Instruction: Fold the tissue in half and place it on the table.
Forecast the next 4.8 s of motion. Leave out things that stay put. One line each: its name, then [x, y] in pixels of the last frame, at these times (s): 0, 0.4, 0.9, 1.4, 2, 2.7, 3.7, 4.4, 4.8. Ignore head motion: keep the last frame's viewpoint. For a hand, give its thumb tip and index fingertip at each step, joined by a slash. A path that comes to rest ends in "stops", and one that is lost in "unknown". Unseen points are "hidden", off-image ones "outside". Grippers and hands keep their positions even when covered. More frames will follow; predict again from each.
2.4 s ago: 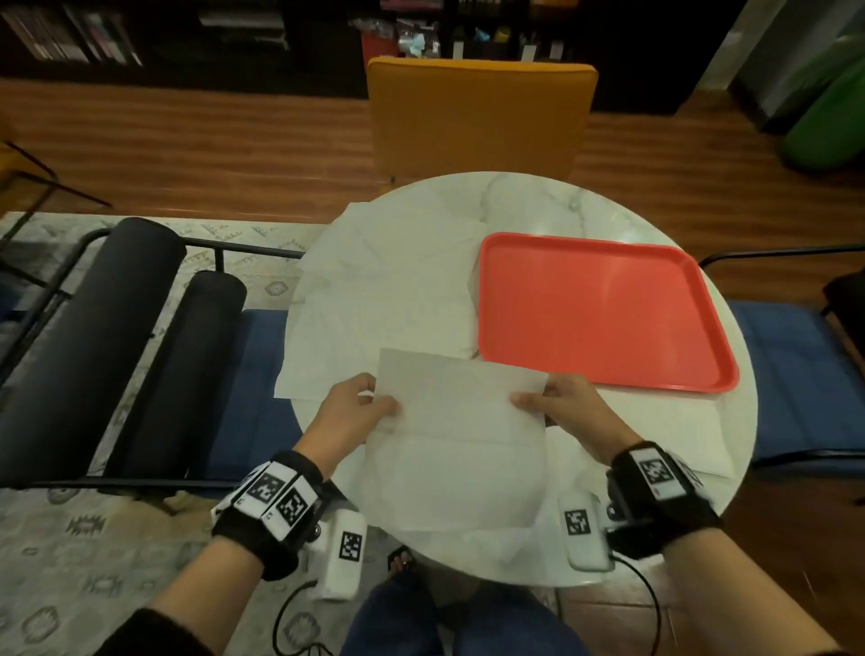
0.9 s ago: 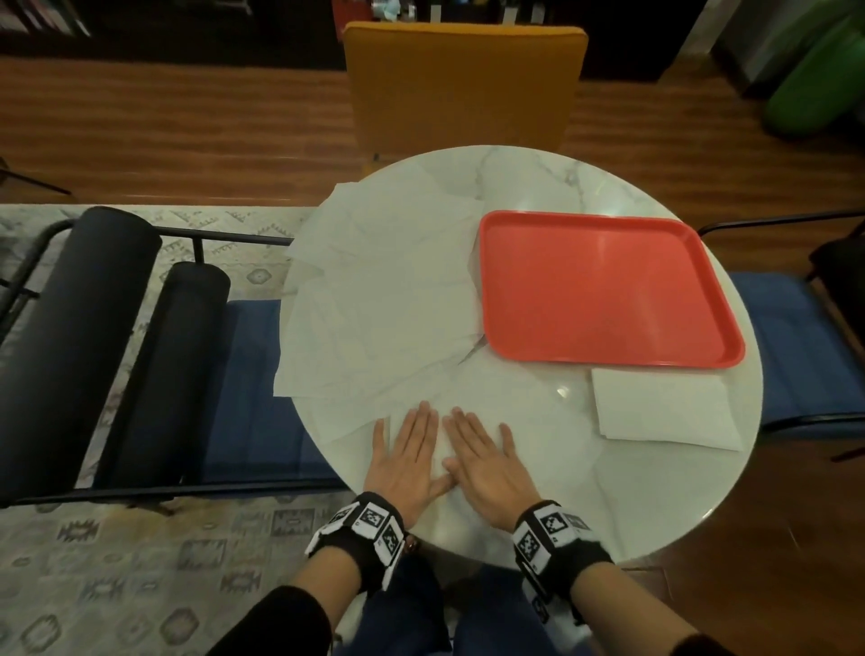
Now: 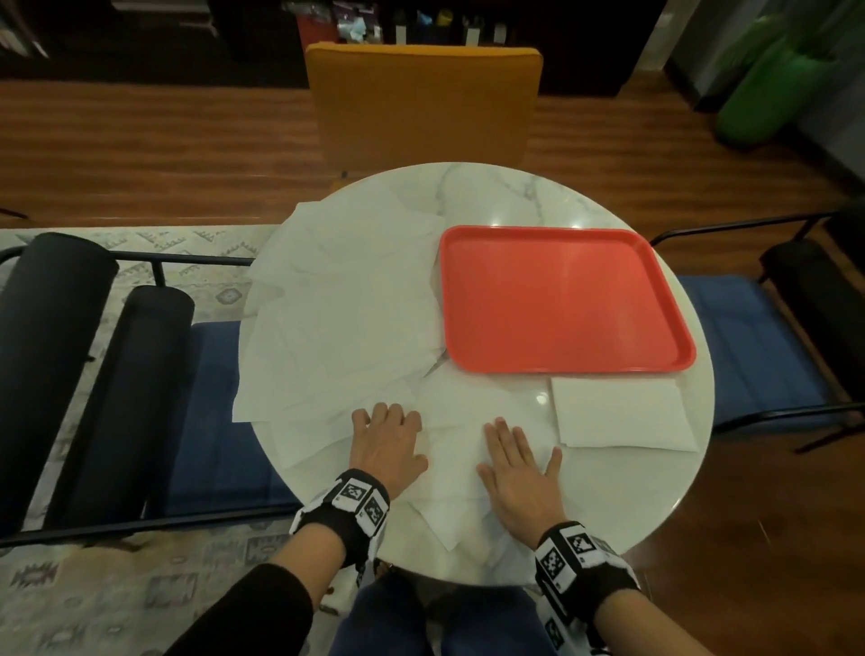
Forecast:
white tissue: [453, 453] [501, 426] [623, 403] [629, 412] stops
white tissue: hidden hidden [505, 453] [505, 453] [480, 444] [449, 432] [457, 438] [437, 409] [425, 437]
left hand: [422, 454]/[412, 429] [492, 429]/[484, 423] [480, 420]/[482, 413] unknown
right hand: [481, 462]/[491, 424] [513, 433]/[512, 406] [680, 408]/[678, 412] unknown

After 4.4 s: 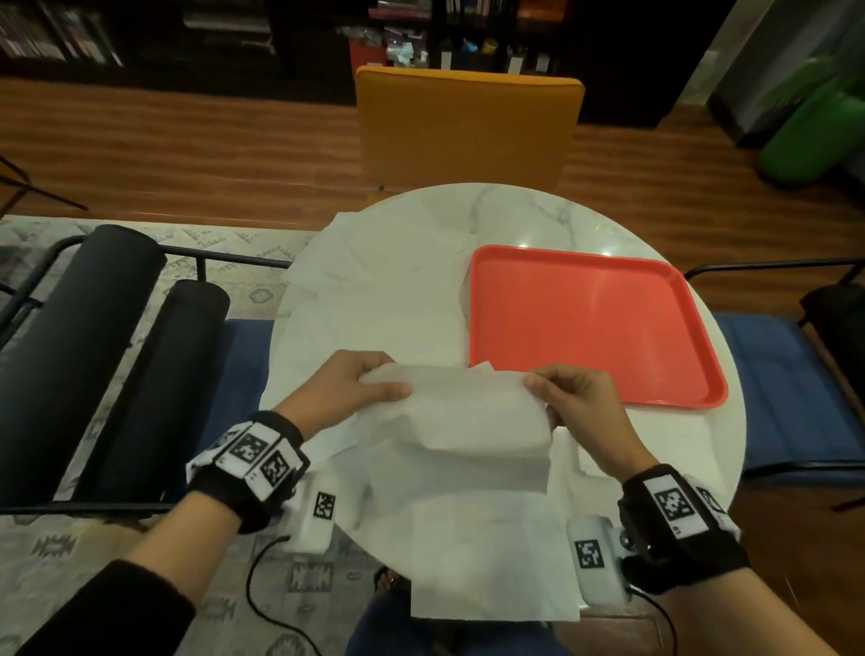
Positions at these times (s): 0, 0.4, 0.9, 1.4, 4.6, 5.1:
white tissue: [459, 422] [445, 455] [452, 491] [428, 489] [654, 443] [654, 443]
white tissue: hidden [439, 421] [439, 421] [439, 421] hidden [499, 448]
left hand: [410, 390]/[401, 391] [404, 401]/[401, 400] [341, 491]/[380, 484] [424, 490]/[414, 437] unknown
right hand: [530, 380]/[522, 391] [509, 400]/[507, 408] [524, 506]/[502, 499] [439, 479]/[447, 440] unknown

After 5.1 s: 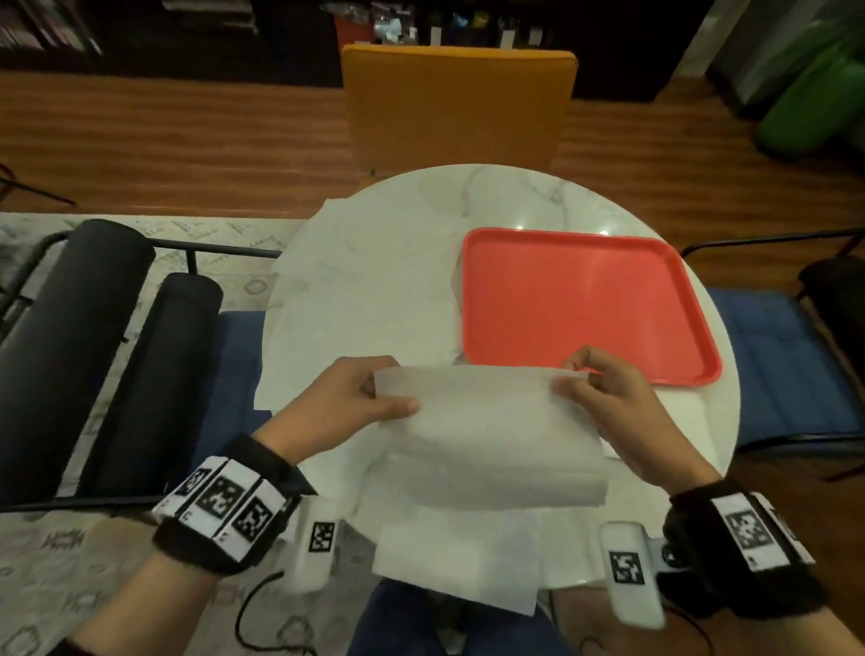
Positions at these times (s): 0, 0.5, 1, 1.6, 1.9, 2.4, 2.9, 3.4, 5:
white tissue: [489, 433] [458, 457] [455, 471] [448, 474] [445, 471] [443, 460] [453, 465] [454, 457] [645, 427]
left hand: [419, 402]/[413, 400] [405, 406]/[400, 408] [381, 489]/[393, 486] [433, 488]/[429, 434] [438, 482]/[420, 437] [440, 473]/[415, 429] [441, 476]/[416, 433] [443, 432]/[446, 419] unknown
right hand: [552, 380]/[566, 386] [515, 398]/[520, 400] [517, 497]/[512, 496] [427, 467]/[429, 426] [441, 479]/[442, 435] [440, 461]/[450, 423] [488, 470]/[498, 423] [476, 457]/[480, 401] unknown

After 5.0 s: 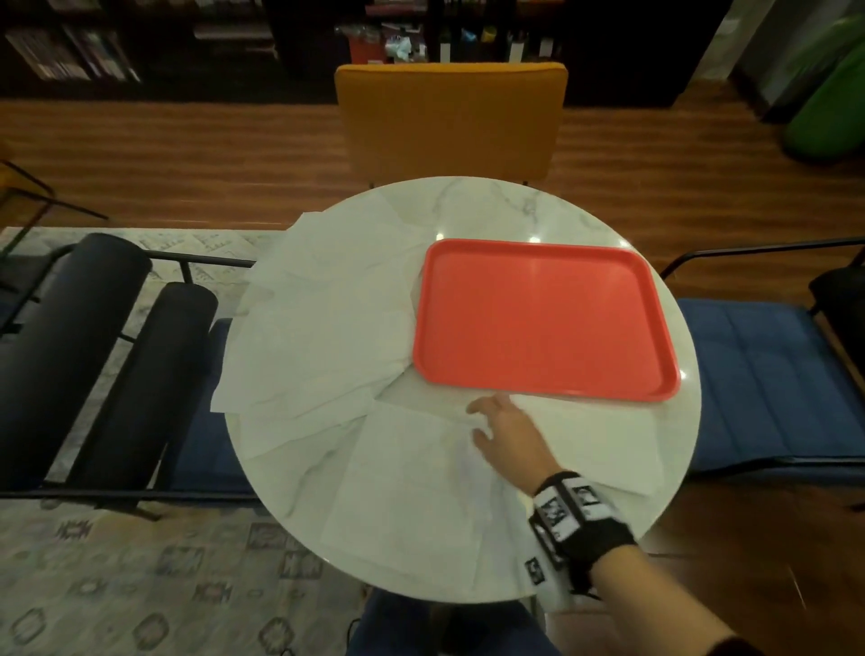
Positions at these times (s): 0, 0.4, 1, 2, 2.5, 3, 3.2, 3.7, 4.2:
white tissue: [412, 490] [417, 467] [425, 427] [418, 472] [432, 488] [433, 498] [427, 499] [411, 502] [419, 497]

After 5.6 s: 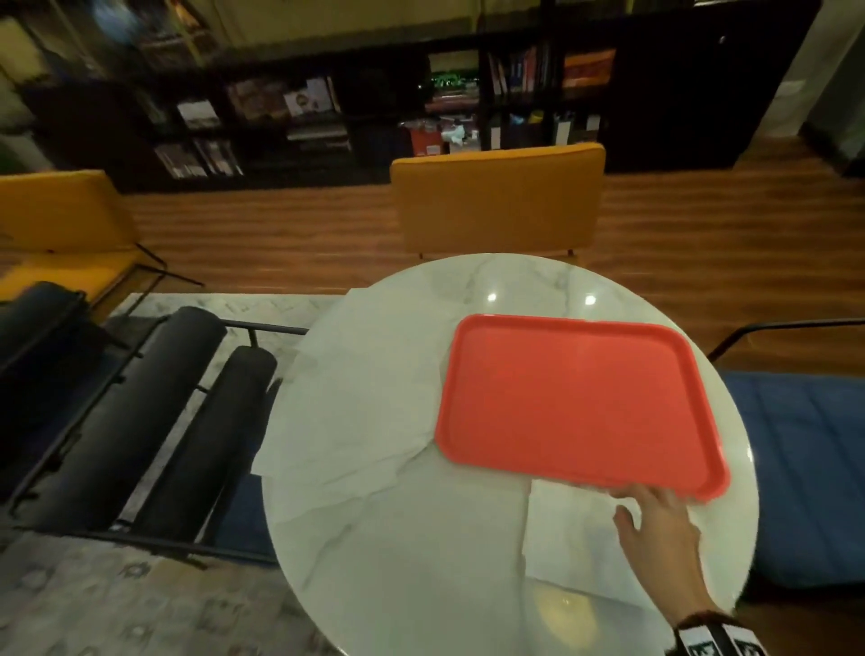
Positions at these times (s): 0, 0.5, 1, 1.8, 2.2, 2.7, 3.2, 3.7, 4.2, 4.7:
white tissue: hidden [357, 378] hidden hidden [292, 368] [314, 410] [336, 496] stops

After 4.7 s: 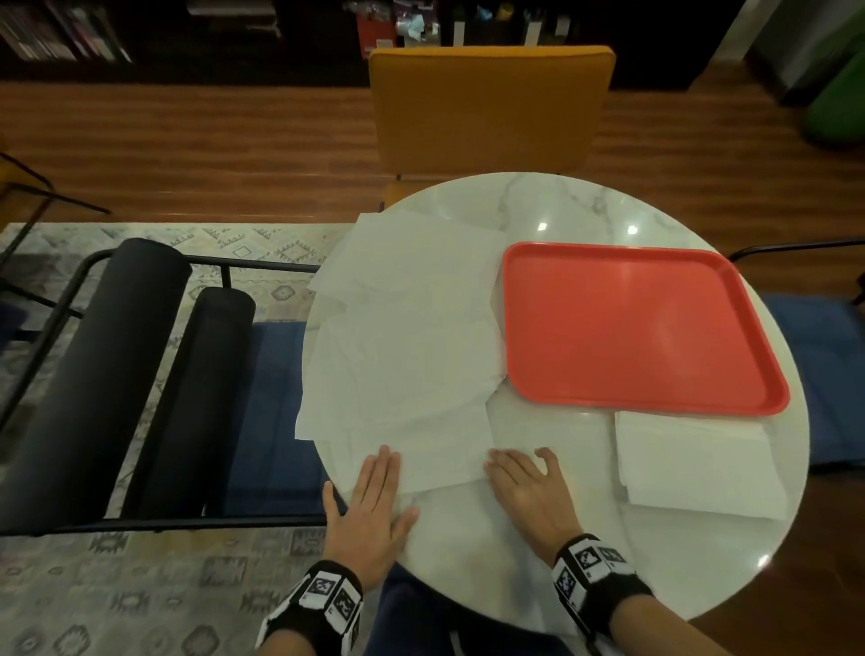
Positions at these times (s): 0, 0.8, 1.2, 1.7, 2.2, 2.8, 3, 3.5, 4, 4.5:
white tissue: [412, 453] [617, 447] [658, 456] [695, 465] stops
white tissue: hidden [396, 369] [396, 369] [396, 369] [387, 368] [376, 366] [386, 363] [411, 383] [406, 399] [393, 405]
left hand: [413, 503]/[394, 454] [518, 447]/[528, 441] unknown
right hand: [501, 486]/[493, 477] [680, 445]/[665, 439] unknown

